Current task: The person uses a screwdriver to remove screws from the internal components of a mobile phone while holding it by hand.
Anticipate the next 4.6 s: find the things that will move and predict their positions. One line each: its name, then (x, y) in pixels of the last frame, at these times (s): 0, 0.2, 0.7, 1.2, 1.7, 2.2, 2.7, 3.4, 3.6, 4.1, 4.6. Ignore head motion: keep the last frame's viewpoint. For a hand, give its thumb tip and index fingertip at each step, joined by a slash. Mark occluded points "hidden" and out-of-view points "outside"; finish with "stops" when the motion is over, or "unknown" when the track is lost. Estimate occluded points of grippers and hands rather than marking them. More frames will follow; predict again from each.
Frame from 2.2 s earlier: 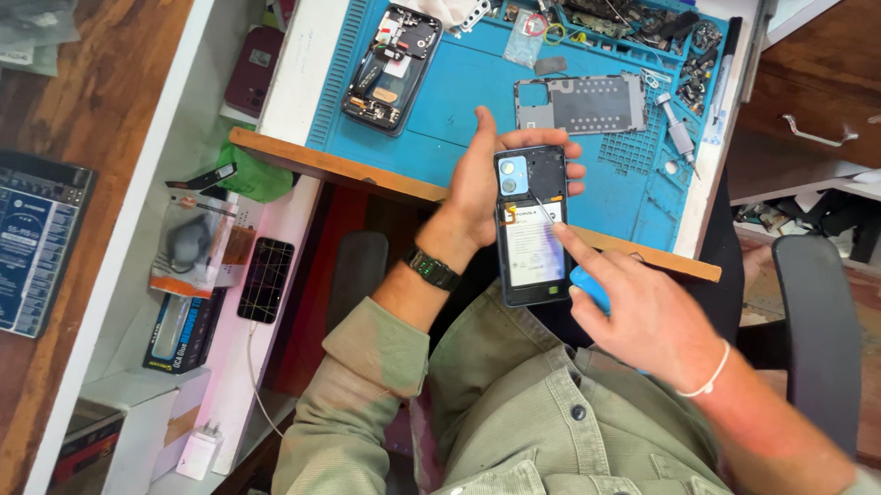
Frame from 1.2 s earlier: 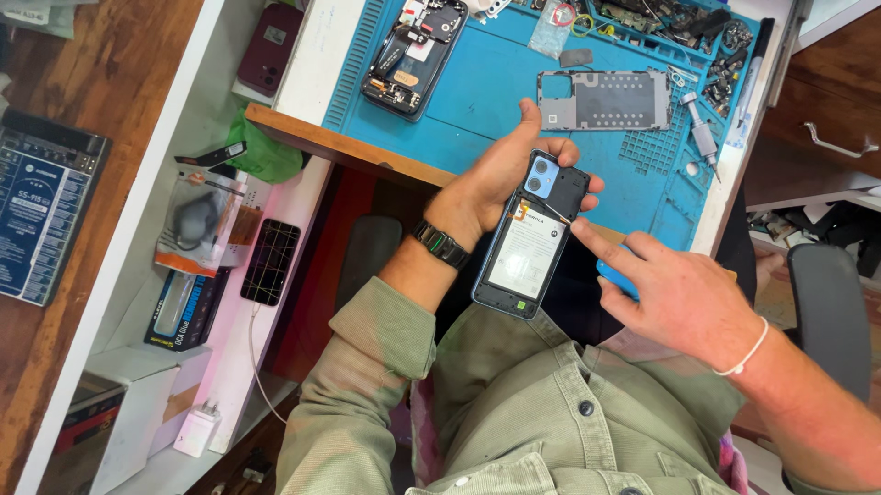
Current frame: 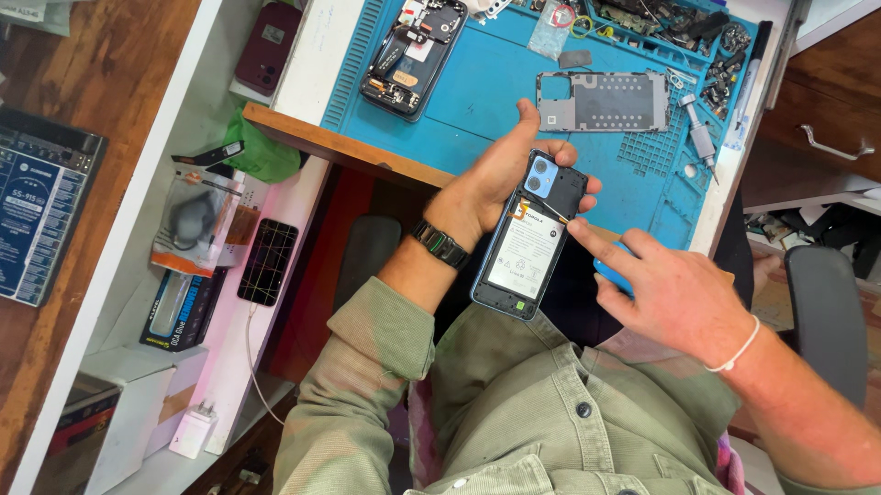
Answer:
opened blue phone with white battery: (530, 237) (530, 236) (530, 234) (531, 236) (532, 235) (532, 236) (533, 237) (536, 236) (537, 236) (548, 229) (552, 222)
blue electric screwdriver: (613, 271) (621, 273) (613, 271) (614, 273) (613, 271) (605, 268) (614, 272) (603, 271) (610, 266) (599, 288) (590, 294)
left hand: (521, 97)/(556, 164) (522, 97)/(557, 164) (521, 97)/(556, 164) (520, 98)/(556, 165) (521, 97)/(558, 164) (520, 97)/(557, 164) (523, 97)/(558, 166) (515, 100)/(557, 165) (515, 100)/(558, 165) (495, 99)/(545, 158) (481, 106)/(538, 155)
right hand: (603, 288)/(573, 224) (612, 289)/(576, 225) (603, 289)/(573, 225) (603, 289)/(572, 224) (601, 288)/(573, 224) (594, 285)/(566, 226) (602, 287)/(572, 226) (591, 286)/(564, 227) (597, 282)/(574, 221) (587, 302)/(569, 235) (577, 307)/(554, 238)

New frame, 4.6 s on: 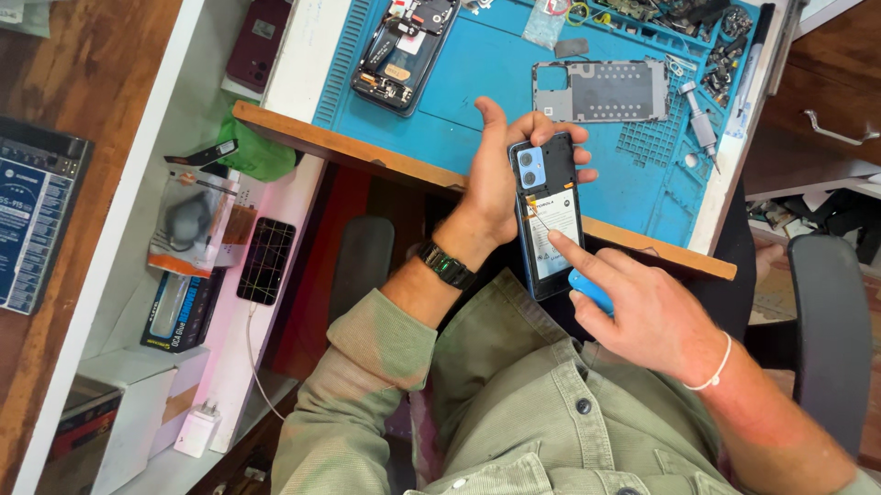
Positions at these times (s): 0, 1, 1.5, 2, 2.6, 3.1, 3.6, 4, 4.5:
blue electric screwdriver: (589, 289) (590, 308) (582, 305) (580, 305) (582, 307) (574, 296) stops
right hand: (575, 302)/(551, 231) (577, 320)/(548, 246) (570, 317)/(543, 239) (565, 317)/(543, 241) (569, 320)/(545, 241) (561, 307)/(544, 234) stops

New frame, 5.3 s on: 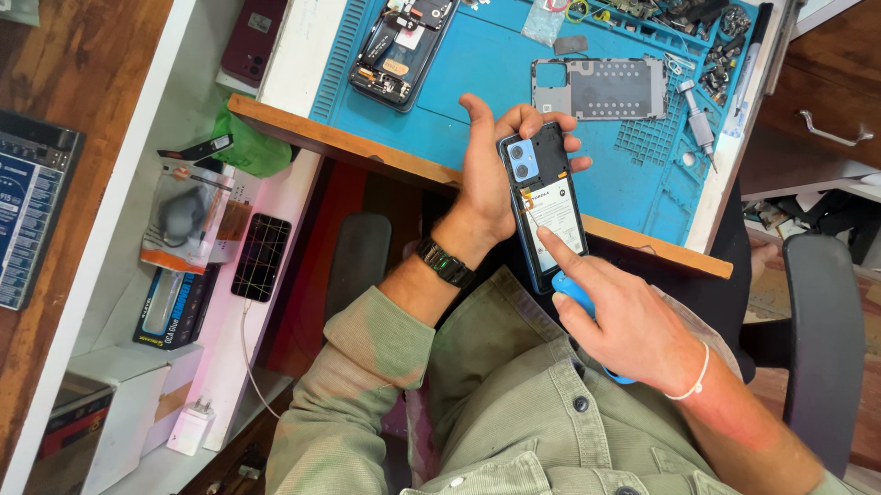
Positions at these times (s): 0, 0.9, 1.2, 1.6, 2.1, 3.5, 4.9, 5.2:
blue electric screwdriver: (573, 290) (575, 292) (576, 293) (574, 292) (570, 279) (568, 285) (563, 275) (563, 274)
right hand: (560, 303)/(543, 232) (562, 302)/(541, 230) (563, 305)/(542, 234) (562, 302)/(543, 232) (556, 292)/(540, 218) (555, 298)/(535, 222) (551, 286)/(533, 208) (551, 286)/(535, 206)

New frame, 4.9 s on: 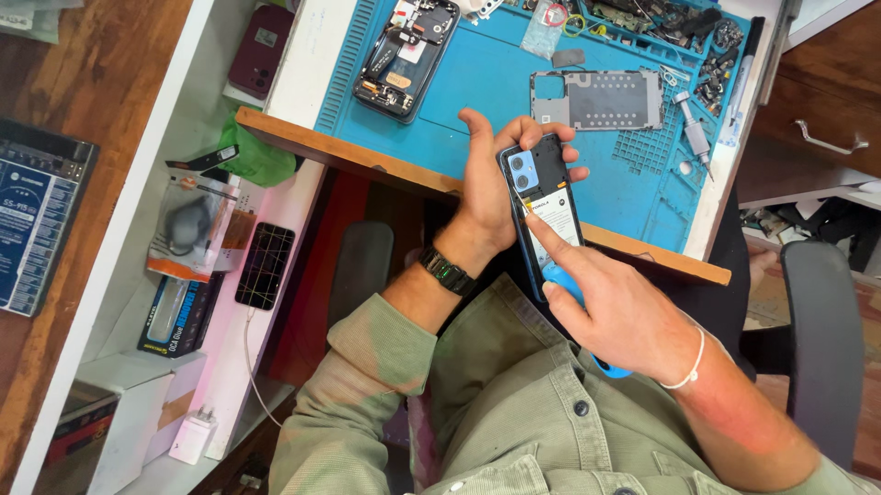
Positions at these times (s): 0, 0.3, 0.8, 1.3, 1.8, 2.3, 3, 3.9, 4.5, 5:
opened blue phone with white battery: (544, 217) (544, 216) (544, 216) (544, 217) (545, 217) (545, 217) (544, 218) (544, 218) (566, 258) (613, 311)
blue electric screwdriver: (563, 282) (563, 281) (563, 279) (561, 275) (560, 271) (560, 270) (558, 269) (558, 261) (626, 294) (640, 340)
left hand: (457, 110)/(525, 151) (456, 110)/(525, 151) (456, 108)/(525, 150) (458, 108)/(527, 151) (459, 108)/(527, 152) (458, 108)/(527, 152) (459, 106)/(527, 151) (462, 108)/(531, 152) (610, 203)/(610, 195) (616, 242)/(613, 247)
right hand: (551, 293)/(533, 216) (551, 293)/(535, 215) (552, 292)/(537, 215) (549, 286)/(534, 210) (547, 283)/(533, 206) (548, 282)/(533, 203) (548, 280)/(534, 201) (547, 271)/(532, 192) (615, 308)/(620, 223) (635, 368)/(631, 290)

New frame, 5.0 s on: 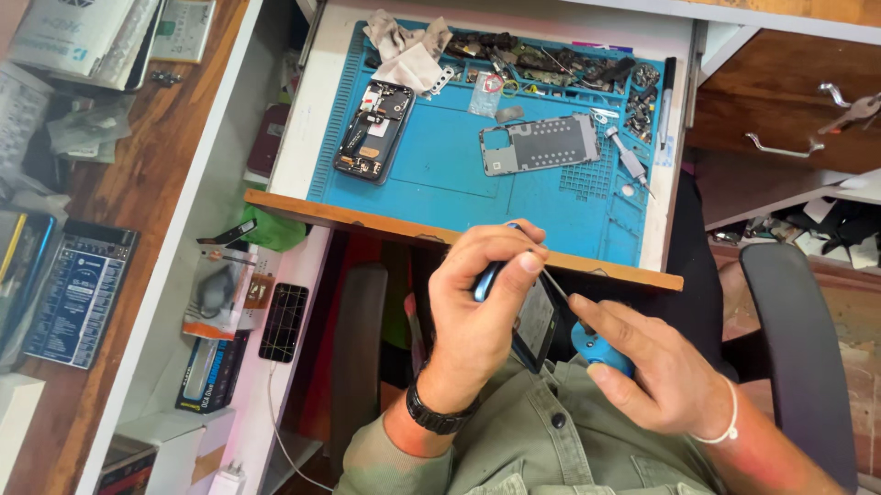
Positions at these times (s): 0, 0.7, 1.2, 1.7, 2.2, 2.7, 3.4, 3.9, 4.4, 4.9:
opened blue phone with white battery: (524, 305) (500, 288) (582, 250) (645, 257) (627, 297) (508, 196) (494, 195) (496, 195) (488, 190) (488, 192)
blue electric screwdriver: (597, 345) (662, 304) (665, 293) (771, 259) (753, 241) (651, 272) (587, 329) stops
left hand: (516, 250)/(517, 254) (489, 242)/(518, 226) (399, 208)/(488, 160) (630, 369)/(632, 319) (561, 238)/(624, 261) (452, 170)/(532, 149) (440, 174)/(514, 153) (441, 171)/(514, 152) (433, 172)/(507, 151) (432, 173)/(505, 152)
right hand: (600, 373)/(579, 300) (652, 289)/(644, 246) (655, 287)/(654, 245) (754, 272)/(761, 232) (720, 265)/(710, 211) (641, 257)/(641, 192) (580, 344)/(569, 269) (582, 344)/(568, 274) stops

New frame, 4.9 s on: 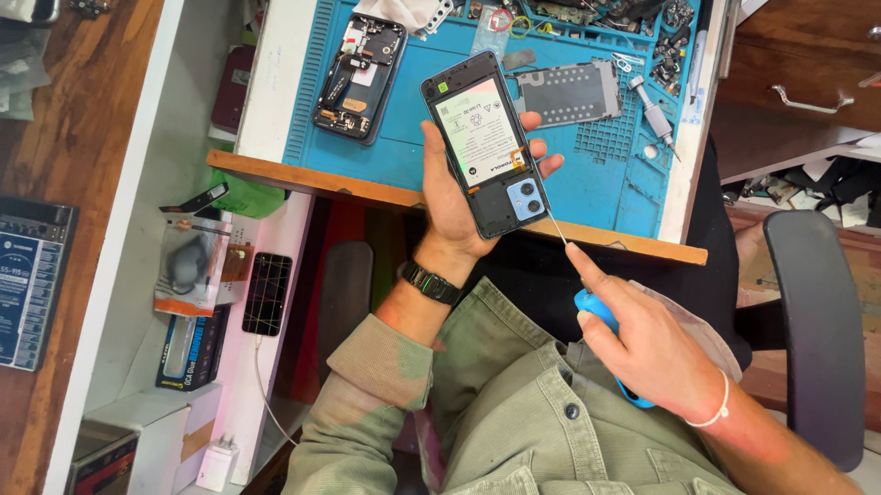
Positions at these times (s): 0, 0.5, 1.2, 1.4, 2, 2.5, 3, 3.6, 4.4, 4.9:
opened blue phone with white battery: (486, 144) (486, 145) (489, 145) (488, 147) (489, 146) (490, 147) (492, 144) (501, 146) (526, 168) (529, 170)
blue electric screwdriver: (593, 307) (590, 302) (586, 297) (584, 296) (585, 296) (589, 299) (588, 293) (610, 289) (620, 294) (621, 293)
left hand: (419, 122)/(508, 95) (419, 122)/(508, 94) (422, 122)/(511, 96) (423, 120)/(512, 96) (424, 122)/(512, 96) (426, 122)/(514, 97) (428, 120)/(520, 97) (442, 114)/(527, 96) (500, 113)/(566, 129) (506, 116)/(570, 131)
right hand: (585, 323)/(573, 243) (581, 318)/(572, 238) (576, 311)/(565, 231) (576, 311)/(565, 230) (575, 312)/(566, 231) (577, 311)/(568, 233) (579, 306)/(568, 228) (599, 302)/(596, 224) (614, 322)/(567, 265) (615, 322)/(563, 267)

